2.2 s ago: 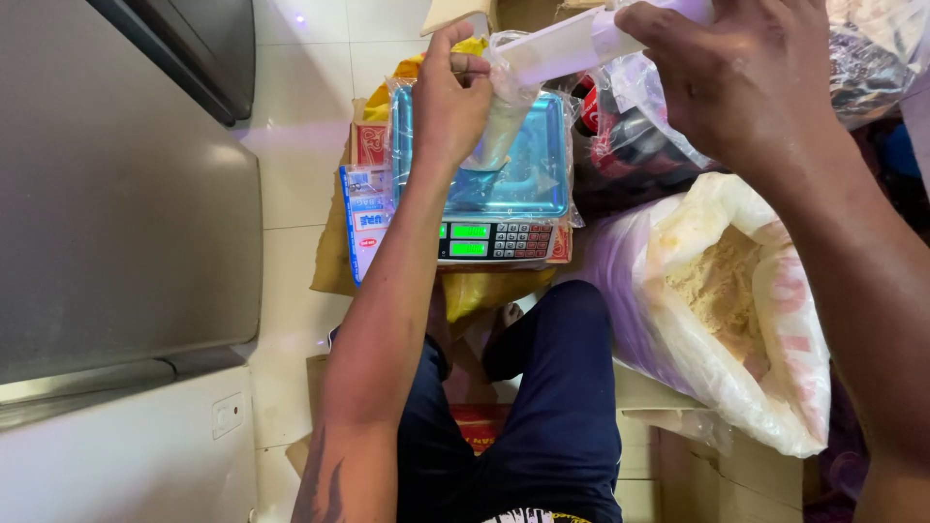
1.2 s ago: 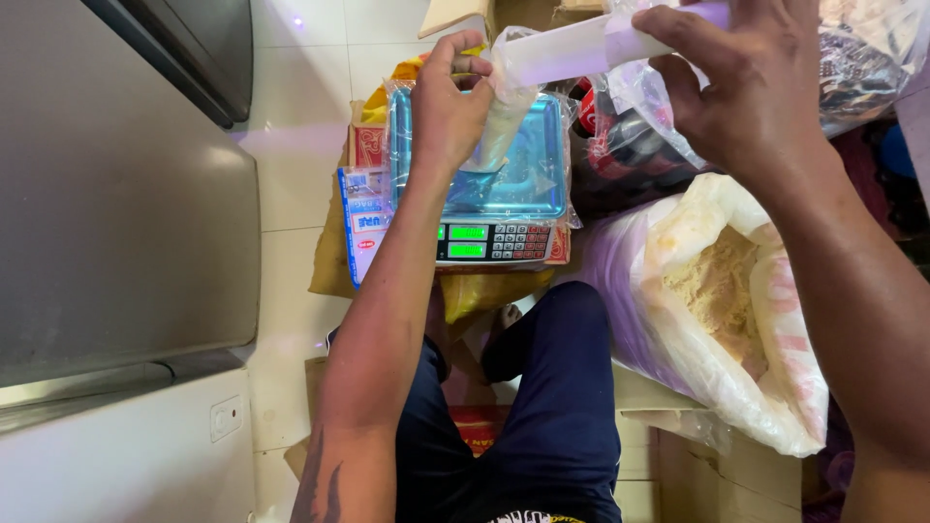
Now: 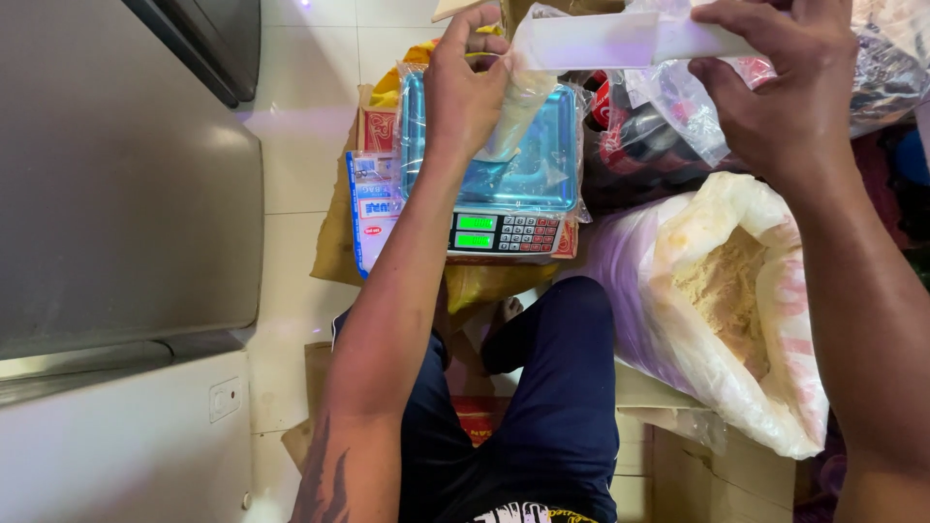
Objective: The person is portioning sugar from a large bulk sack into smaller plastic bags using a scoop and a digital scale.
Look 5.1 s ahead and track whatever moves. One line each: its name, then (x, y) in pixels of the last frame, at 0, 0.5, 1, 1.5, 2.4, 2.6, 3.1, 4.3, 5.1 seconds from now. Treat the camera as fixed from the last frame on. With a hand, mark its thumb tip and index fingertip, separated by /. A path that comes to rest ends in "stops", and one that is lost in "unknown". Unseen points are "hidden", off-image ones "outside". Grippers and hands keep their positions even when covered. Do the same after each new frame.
white plastic scoop: (639, 39) (676, 33) (696, 48) (719, 51) (794, 264) (803, 289) (838, 299) (739, 312) (739, 312)
clear plastic bag of sugar: (519, 93) (513, 91) (513, 91) (513, 91) (513, 91) (513, 91) (513, 91) (524, 72) (520, 69)
left hand: (510, 64)/(497, 13) (477, 49)/(471, 16) (459, 40)/(457, 36) (436, 40)/(434, 35) (384, 77)/(382, 52) (379, 85)/(375, 59) (383, 94)/(385, 69) (529, 116)/(501, 26) (542, 123)/(520, 51)
right hand: (697, 68)/(700, 18) (727, 67)/(749, 17) (742, 62)/(756, 33) (750, 64)/(781, 34) unknown

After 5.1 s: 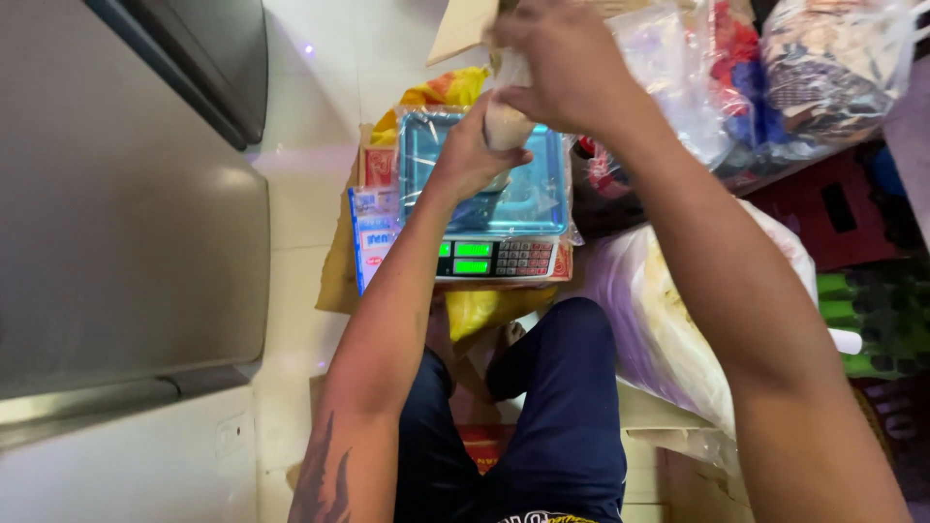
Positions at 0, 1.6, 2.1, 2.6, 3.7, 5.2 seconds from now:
clear plastic bag of sugar: (507, 113) (514, 102) (545, 103) (554, 125) (552, 182) (615, 220)
left hand: (529, 162)/(506, 98) (530, 160)/(497, 75) (440, 118)/(504, 119) (458, 140)/(501, 148) (487, 193)/(507, 200) (602, 317)/(603, 258)
right hand: (508, 90)/(506, 47) (535, 44)/(533, 45) unknown

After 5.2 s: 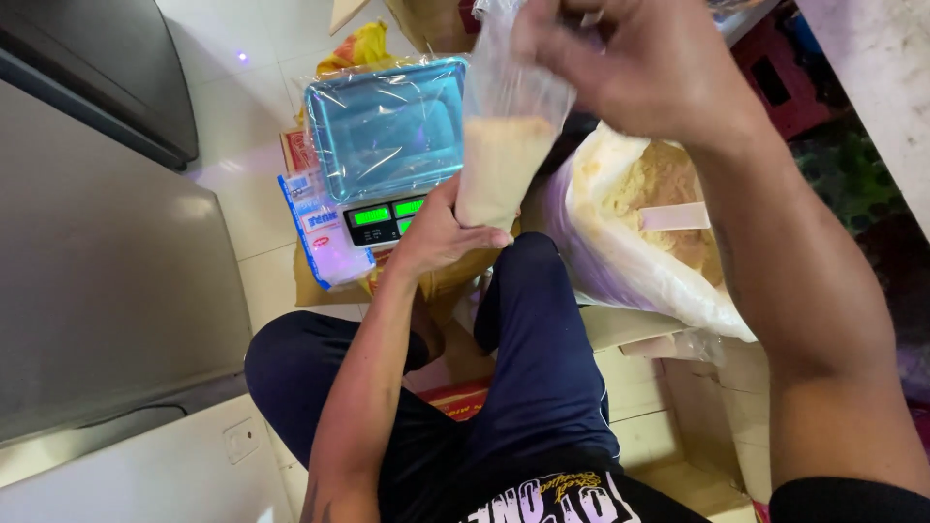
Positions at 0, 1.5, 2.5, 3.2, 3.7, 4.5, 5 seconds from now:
clear plastic bag of sugar: (506, 148) (501, 209) (519, 186) (502, 199) (574, 187) (716, 229) (735, 262)
left hand: (510, 245)/(502, 188) (418, 203)/(471, 171) (418, 218)/(492, 199) (425, 215)/(470, 196) (570, 273)/(554, 130) (688, 289)/(702, 217) (701, 328)/(719, 282)
right hand: (531, 42)/(542, 42) (493, 143)/(528, 177) (554, 102)/(569, 123) (499, 109)/(549, 139) (570, 122)/(655, 132) (740, 165)/(824, 186) (900, 243)/(928, 169)

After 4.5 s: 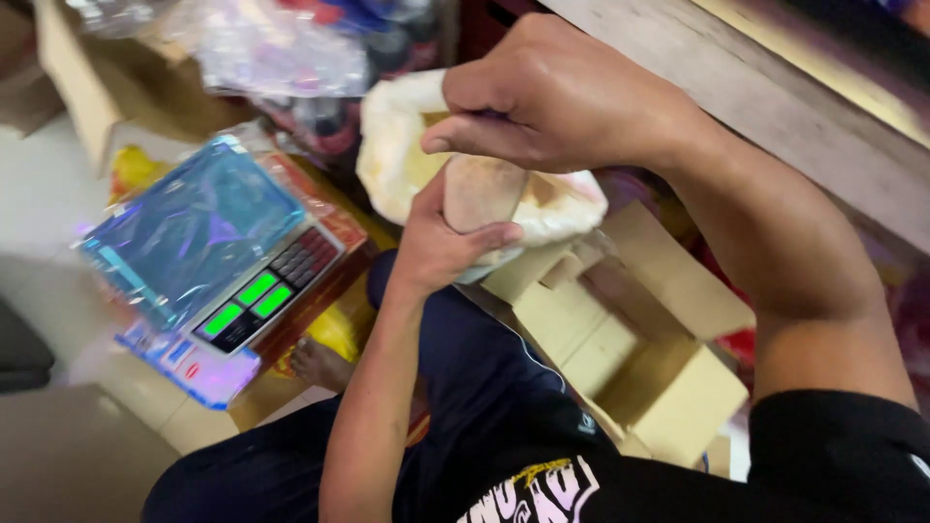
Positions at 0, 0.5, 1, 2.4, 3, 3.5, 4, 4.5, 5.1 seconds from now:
clear plastic bag of sugar: (484, 189) (552, 186) (584, 222) hidden hidden hidden hidden hidden hidden
left hand: (514, 240)/(492, 171) (557, 257)/(553, 208) (575, 291)/(585, 217) (301, 385)/(309, 377) (317, 372)/(327, 365) (313, 376)/(326, 370) (314, 385)/(329, 374) (328, 392)/(311, 376) (323, 398)/(305, 381)
right hand: (435, 145)/(506, 126) (606, 128)/(591, 56) (636, 200)/(643, 191) (570, 271)/(570, 267) (564, 263)/(561, 257) (569, 265)/(566, 259) (574, 259)/(577, 254) (556, 311)/(555, 308) (473, 327)/(465, 317)

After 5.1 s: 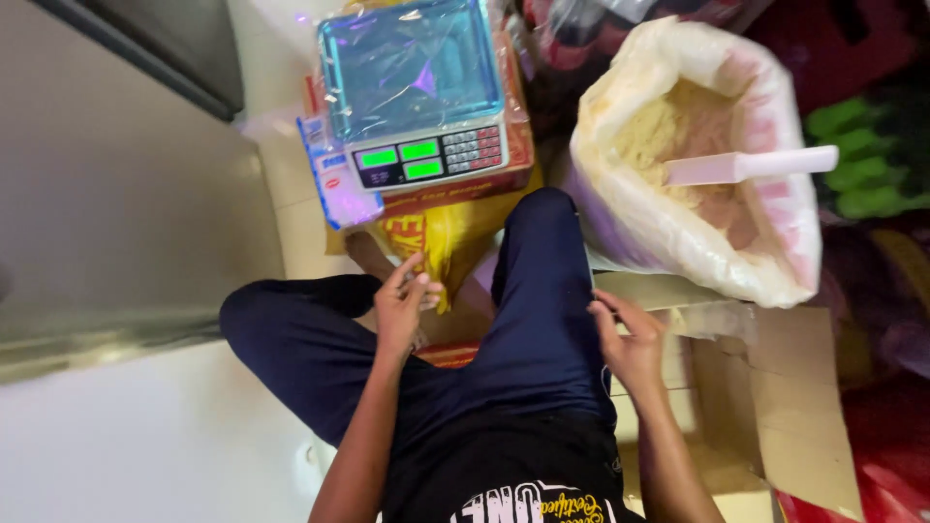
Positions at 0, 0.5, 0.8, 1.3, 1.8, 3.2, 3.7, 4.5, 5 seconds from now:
left hand: (422, 278)/(415, 255) (431, 268)/(420, 244) (427, 268)/(421, 253) (371, 262)/(347, 250) (421, 274)/(402, 274) (372, 252)/(388, 225) (433, 269)/(443, 251) (372, 243)/(406, 227) (330, 209)/(298, 194)
right hand: (593, 303)/(592, 290) (599, 289)/(597, 277) (523, 268)/(509, 266) (450, 295)/(446, 293) (422, 253)/(398, 248) (429, 271)/(418, 259) (514, 235)/(448, 166) (402, 308)/(391, 260) (389, 250)/(388, 245)

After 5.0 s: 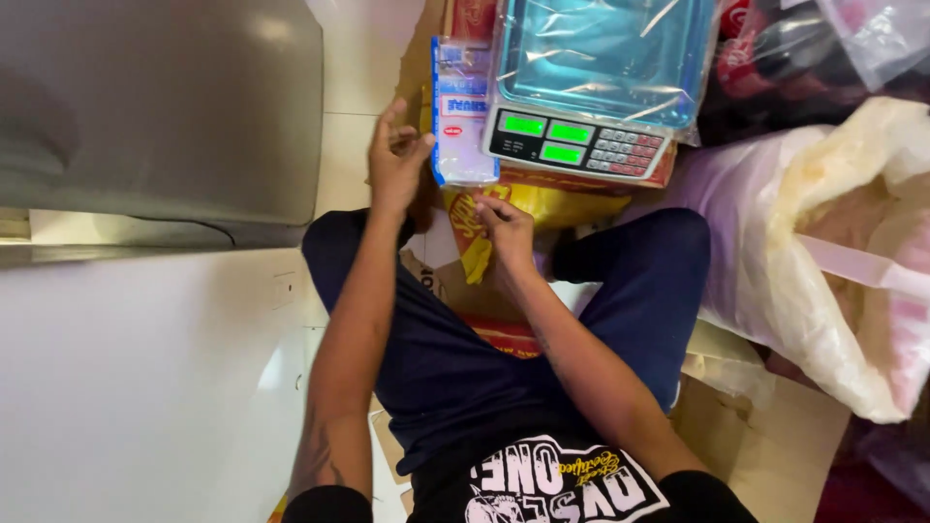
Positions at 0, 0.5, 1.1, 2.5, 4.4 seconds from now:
empty clear plastic bag: hidden hidden (479, 207) (491, 247) hidden
left hand: (438, 138)/(404, 103) (446, 161)/(418, 124) (450, 159)/(421, 130) (456, 168)/(419, 152) (430, 145)/(413, 148)
right hand: (477, 205)/(477, 199) (470, 188)/(474, 195) (467, 209)/(476, 211) (510, 300)/(520, 307) outside

